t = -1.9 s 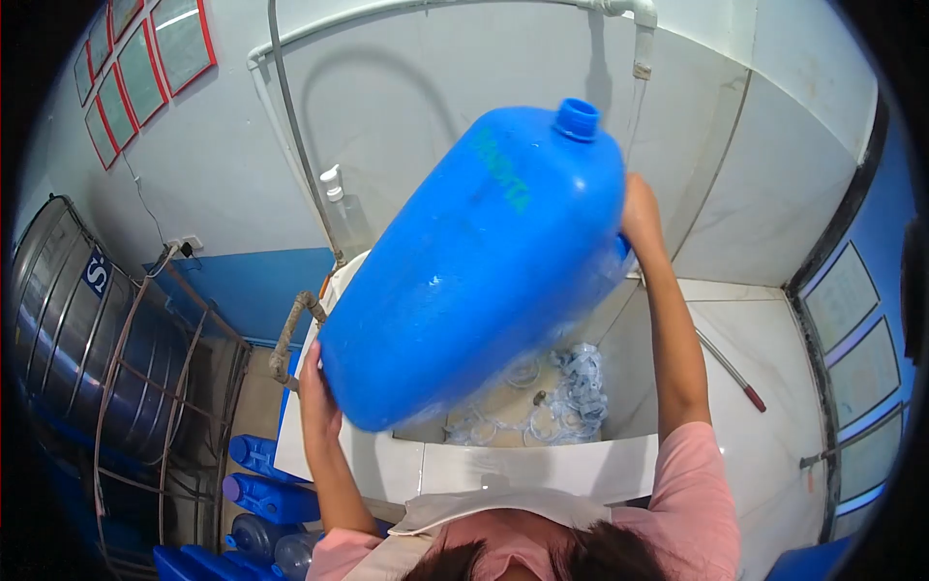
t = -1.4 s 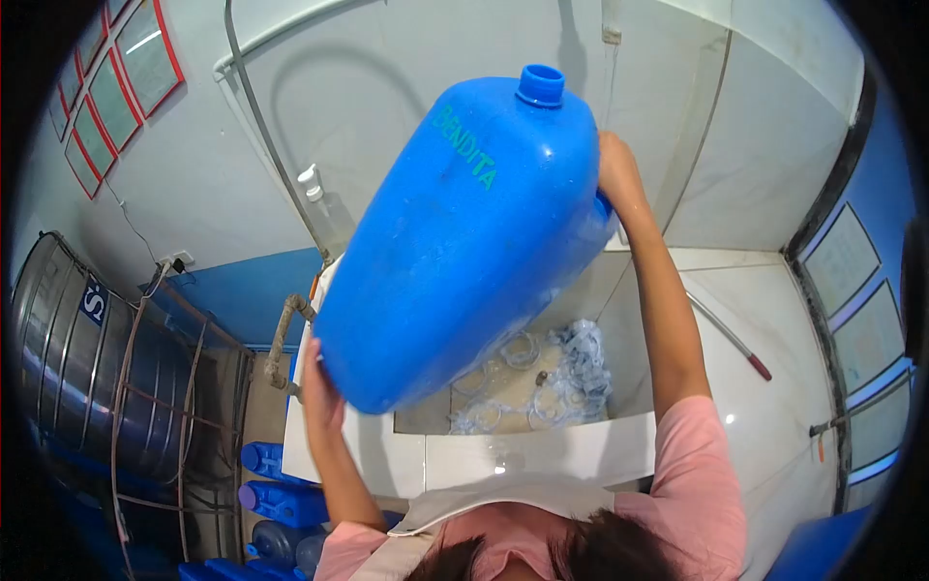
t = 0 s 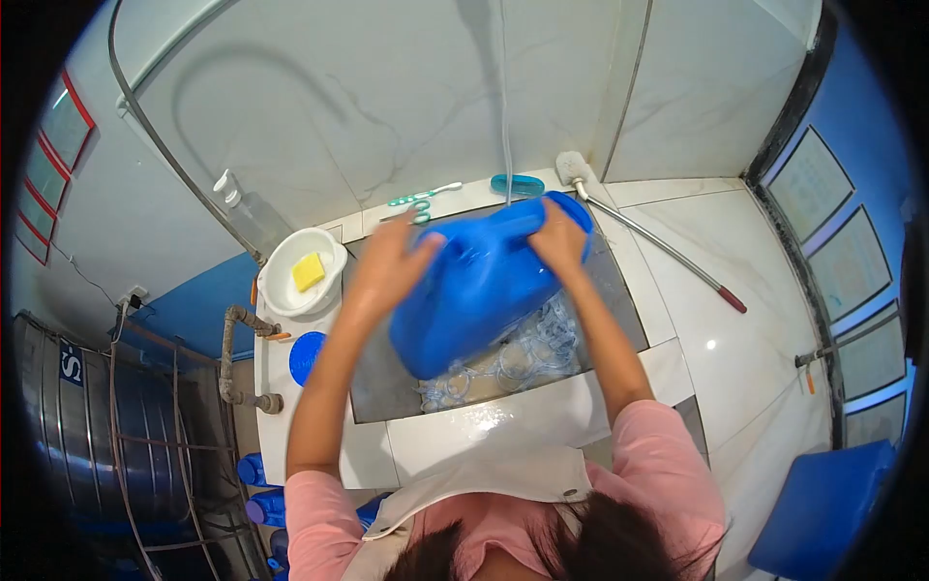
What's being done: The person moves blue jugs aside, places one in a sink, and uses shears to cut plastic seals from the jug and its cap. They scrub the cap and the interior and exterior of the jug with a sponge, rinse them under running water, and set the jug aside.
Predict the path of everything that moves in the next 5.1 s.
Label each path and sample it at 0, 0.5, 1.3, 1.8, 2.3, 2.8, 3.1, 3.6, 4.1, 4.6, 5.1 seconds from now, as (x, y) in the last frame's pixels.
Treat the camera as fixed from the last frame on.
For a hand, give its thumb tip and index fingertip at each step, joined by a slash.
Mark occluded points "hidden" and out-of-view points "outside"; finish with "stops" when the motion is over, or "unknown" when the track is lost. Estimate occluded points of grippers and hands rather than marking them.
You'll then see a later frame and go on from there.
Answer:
blue jug with green lettering: (479, 288) (495, 286) (486, 284) (411, 302) (391, 294) (391, 299) (402, 286) (487, 295) (488, 294) (458, 305) (401, 280)
left hand: (436, 239)/(409, 209) (474, 252)/(467, 231) (461, 269)/(454, 263) (370, 325)/(359, 321) (306, 315)/(294, 328) (280, 321)/(271, 336) (296, 340)/(286, 333) (473, 264)/(456, 262) (484, 235)/(470, 250) (372, 334)/(378, 337) (305, 371)/(333, 370)
right hand: (534, 223)/(546, 200) (498, 194)/(494, 200) (499, 166)/(493, 173) (501, 215)/(498, 218) (490, 208)/(495, 203) (491, 191)/(492, 199) (501, 198)/(499, 204) (494, 173)/(490, 182) (492, 228)/(493, 209) (445, 237)/(448, 202) (468, 127)/(473, 99)

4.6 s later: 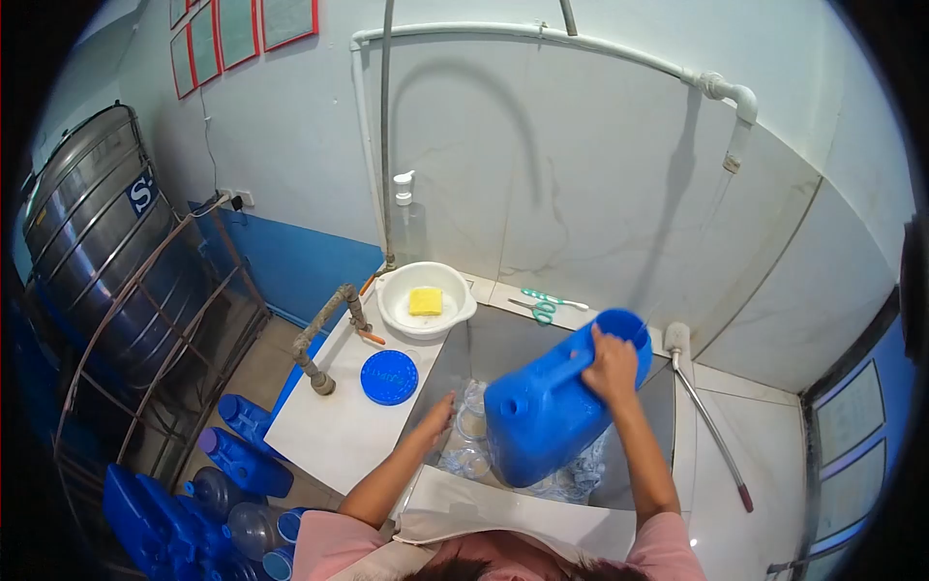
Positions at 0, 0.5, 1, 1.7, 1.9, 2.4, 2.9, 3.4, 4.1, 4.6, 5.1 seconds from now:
blue jug with green lettering: (559, 407) (546, 362) (528, 334) (548, 317) (551, 343) (612, 350) (642, 364) (627, 368) (634, 367) (590, 367) (580, 434)
orange valve lever: (373, 338) (373, 338) (373, 338) (373, 338) (373, 338) (374, 338) (350, 312) (351, 311) (352, 313) (373, 337) (373, 337)
left hand: (457, 388)/(455, 393) (400, 385)/(418, 398) (348, 362)/(382, 359) (374, 357)/(391, 342) (349, 326)/(376, 313) (367, 314)/(367, 314) (339, 299)/(345, 300) (357, 305)/(349, 296) (365, 315)/(350, 302) (413, 379)/(381, 343) (408, 368)/(382, 339)
right hand: (580, 349)/(597, 324) (650, 278)/(660, 257) (673, 260)/(679, 254) (670, 247)/(675, 253) (659, 319)/(653, 317) (589, 401)/(580, 395) (587, 409)/(579, 404) (593, 411)/(586, 406) (593, 410)/(587, 406) (636, 419)/(631, 412) (647, 426)/(657, 423)

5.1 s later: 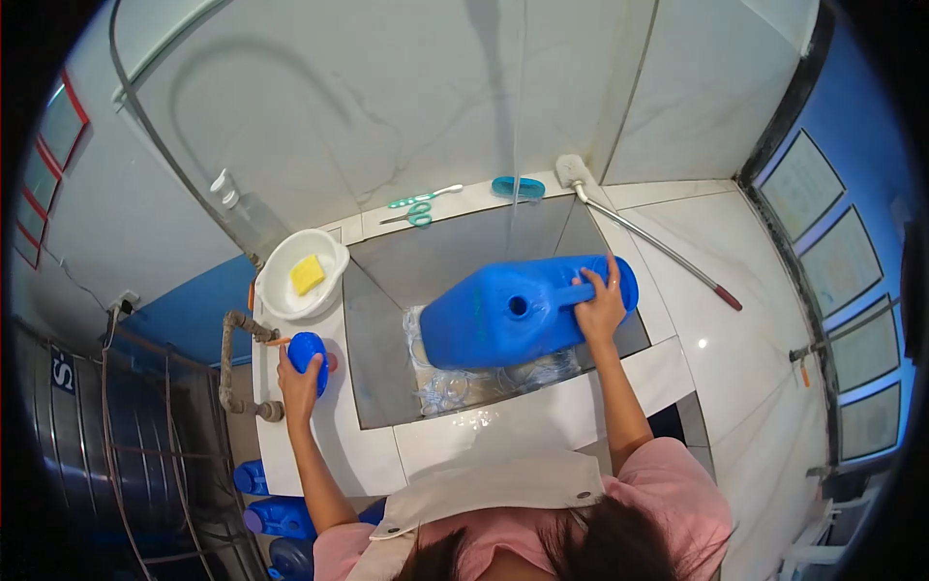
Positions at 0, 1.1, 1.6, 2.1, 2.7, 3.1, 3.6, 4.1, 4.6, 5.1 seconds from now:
blue jug with green lettering: (523, 311) (542, 339) (542, 339) (542, 339) (542, 339) (542, 339) (542, 339) (542, 339) (542, 339) (539, 329)
large blue screw lid: (306, 360) (512, 241) (511, 217) (515, 201) (559, 244) (567, 237) (560, 241) (558, 245) (557, 243) (621, 302)
small pink cap: (332, 362) (332, 362) (332, 362) (329, 352) (518, 212) (528, 206) (502, 295) (517, 355) (497, 350) (477, 346)
left hand: (318, 352)/(284, 340) (515, 215)/(515, 216) (430, 261)/(423, 243) (350, 350)/(343, 343) (525, 202)/(524, 196) (534, 198)/(532, 194) (507, 295)/(506, 287) (516, 344)/(496, 346) (535, 351)/(526, 348) (548, 339)/(540, 322)
right hand: (577, 278)/(587, 269) (510, 185)/(504, 190) (524, 240)/(505, 230) (520, 235)/(503, 226) (570, 235)/(578, 231) (572, 230)/(580, 225) (563, 230)/(579, 223) (562, 232)/(576, 224) (566, 231)/(581, 221) (644, 275)/(633, 267)

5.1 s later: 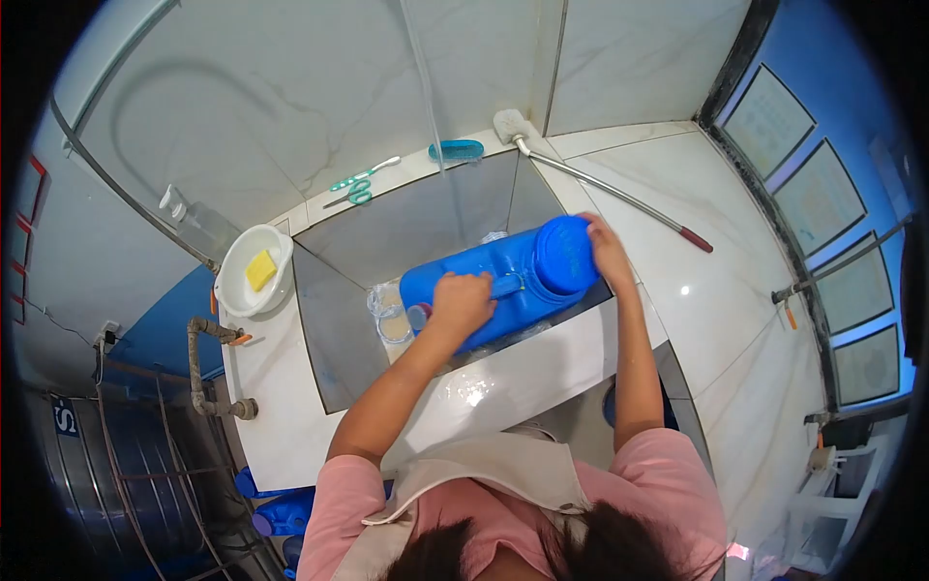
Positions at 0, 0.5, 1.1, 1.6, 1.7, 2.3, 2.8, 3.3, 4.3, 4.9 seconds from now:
blue jug with green lettering: (493, 290) (466, 289) (437, 292) (435, 277) (443, 265) (382, 312) (189, 497) outside (244, 511) (247, 508)
large blue screw lid: (568, 253) (520, 236) (454, 221) (422, 188) (442, 181) (384, 227) hidden outside (262, 482) (261, 484)
small pink cap: (418, 315) hidden hidden hidden hidden (275, 409) (251, 551) outside hidden (256, 556)
left hand: (492, 300)/(482, 283) (456, 291)/(441, 283) (415, 295)/(401, 296) (405, 242)/(386, 235) (413, 231)/(398, 218) (328, 329)/(319, 324) outside outside (274, 503)/(270, 506) (391, 520)/(392, 524)
right hand: (590, 222)/(578, 214) (475, 242)/(476, 204) (399, 213)/(413, 194) (420, 153)/(417, 162) (419, 145)/(415, 154) (441, 152)/(434, 160) (262, 327)/(261, 325) (233, 483)/(232, 480) (239, 478)/(236, 473) (240, 476)/(242, 470)

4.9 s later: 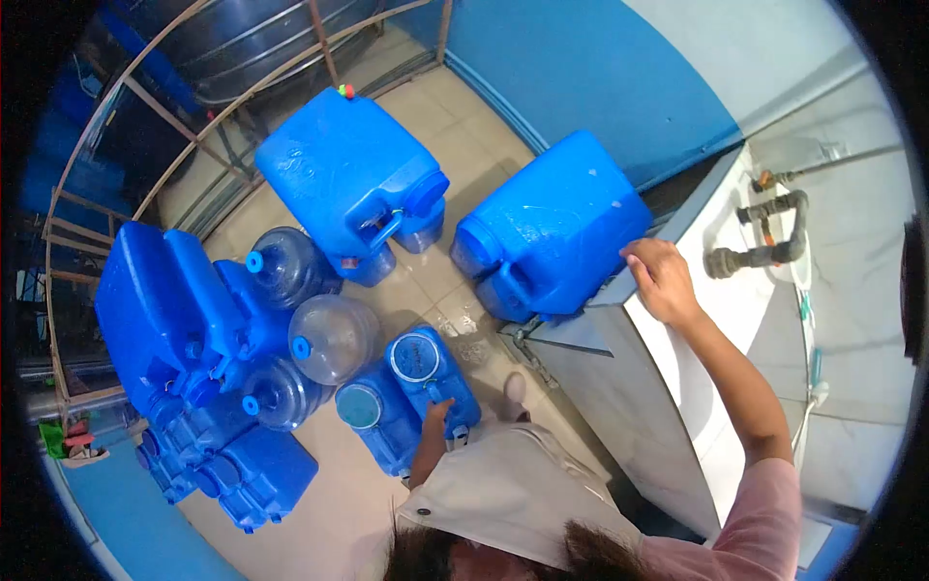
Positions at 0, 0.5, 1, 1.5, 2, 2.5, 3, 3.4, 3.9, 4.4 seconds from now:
blue jug with yellow handle tie: (434, 383) (460, 385) hidden (835, 427) (776, 436) (772, 435) (770, 452) stops
large blue lid with black writing and plastic seal: (414, 356) (424, 309) hidden (870, 422) (776, 474) (782, 486) stops
small blue cap: (460, 433) hidden hidden hidden (819, 435) (809, 456) (820, 471) (818, 476) (840, 446) (837, 433)
teal-handled scissors: (804, 305) (804, 305) (804, 305) (804, 305) (804, 305) (805, 306) (829, 406) (818, 453) (820, 460) (813, 444)
right hand: (633, 257)/(631, 254) (646, 292)/(640, 263) (775, 400)/(782, 385) (824, 431)/(821, 423) (830, 361)/(828, 354) (808, 319)/(809, 314) (826, 419)/(822, 413) (820, 457)/(815, 453) (827, 464)/(812, 464) (821, 448)/(806, 459)

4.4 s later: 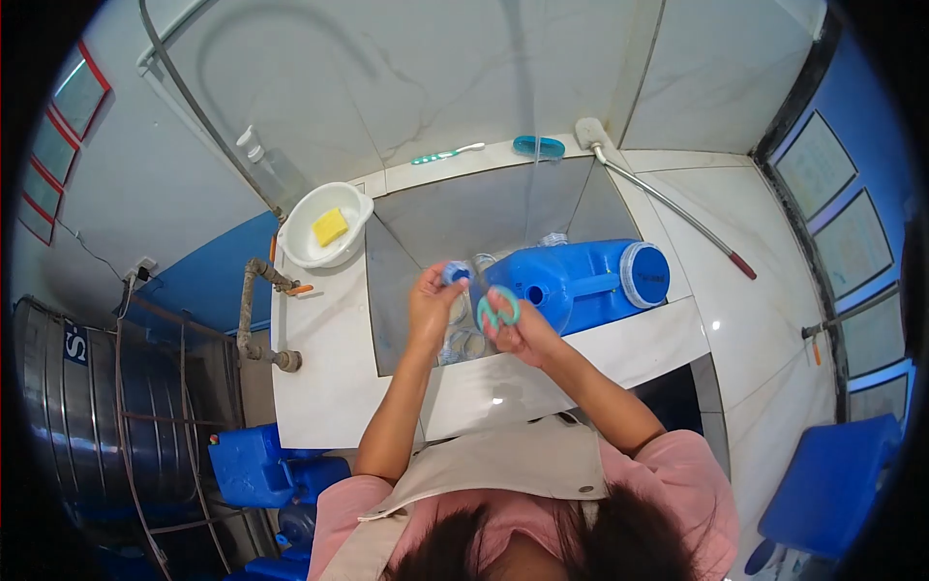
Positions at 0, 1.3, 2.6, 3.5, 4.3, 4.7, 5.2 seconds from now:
blue jug with yellow handle tie: (569, 286) (569, 286) (569, 286) (464, 311) stops
large blue lid with black writing and plastic seal: (647, 275) (647, 275) (647, 275) (500, 307) (494, 313) (478, 314) (410, 313)
small blue cap: (456, 275) (438, 292) (422, 257) (337, 312) stops
teal-handled scissors: (488, 298) (471, 285) (487, 191) (522, 298) (543, 225) (485, 269) (438, 318)
left hand: (465, 276)/(456, 261) (448, 295)/(442, 281) (426, 261)/(422, 249) (484, 276)/(485, 266) (480, 341)/(460, 337) (466, 308)/(441, 302) (392, 293)/(383, 276)
right hand: (494, 289)/(492, 325) (462, 280)/(472, 275) (492, 204)/(504, 192) (504, 298)/(518, 272) (540, 219)/(530, 215) (474, 277)/(481, 273) (441, 314)/(448, 344)

